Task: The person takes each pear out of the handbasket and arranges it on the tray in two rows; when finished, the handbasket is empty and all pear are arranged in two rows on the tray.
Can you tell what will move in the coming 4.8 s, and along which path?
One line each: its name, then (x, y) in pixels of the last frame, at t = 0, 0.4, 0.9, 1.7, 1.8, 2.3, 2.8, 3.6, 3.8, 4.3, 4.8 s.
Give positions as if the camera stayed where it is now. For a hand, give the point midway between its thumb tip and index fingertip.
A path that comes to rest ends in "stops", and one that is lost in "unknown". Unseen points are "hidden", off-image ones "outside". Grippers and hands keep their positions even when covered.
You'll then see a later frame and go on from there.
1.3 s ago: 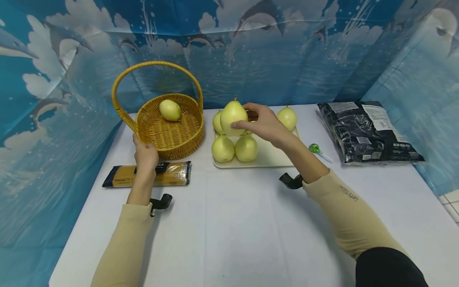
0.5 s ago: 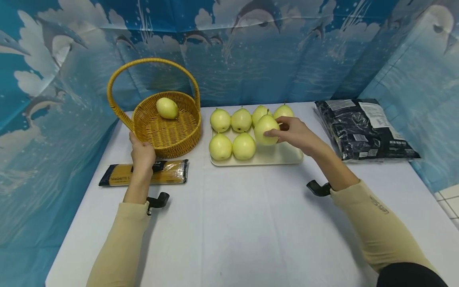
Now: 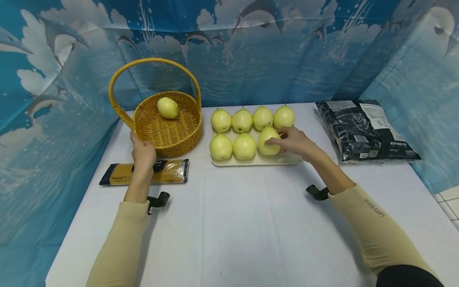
right hand: (277, 137) (275, 142) (276, 137) (272, 120) (265, 117) (226, 112) (199, 112) (176, 104) (174, 103) (180, 102) (173, 101)

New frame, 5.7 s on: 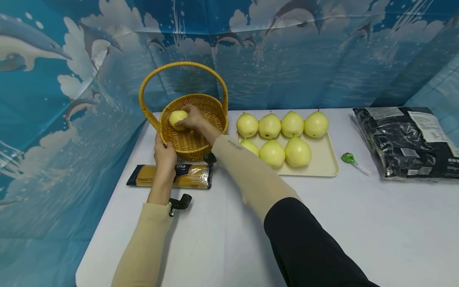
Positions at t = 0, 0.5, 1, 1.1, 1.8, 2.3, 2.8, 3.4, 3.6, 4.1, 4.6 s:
yellow-green pear: (179, 120) (184, 123) (188, 120) (189, 119) (197, 122) (214, 123) (245, 120) (290, 120) (298, 120) (318, 122) (330, 137)
right hand: (186, 117) (190, 118) (194, 114) (195, 113) (205, 115) (225, 117) (258, 114) (302, 114) (312, 114) (335, 112) (343, 126)

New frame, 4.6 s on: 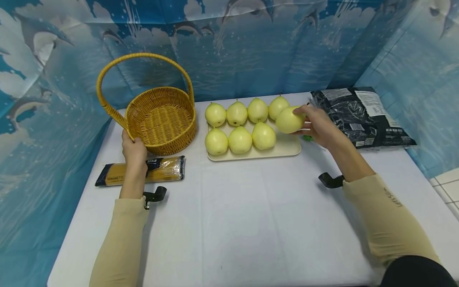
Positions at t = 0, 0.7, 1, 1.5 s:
yellow-green pear: (290, 120) (287, 136) stops
right hand: (300, 109) (291, 128) stops

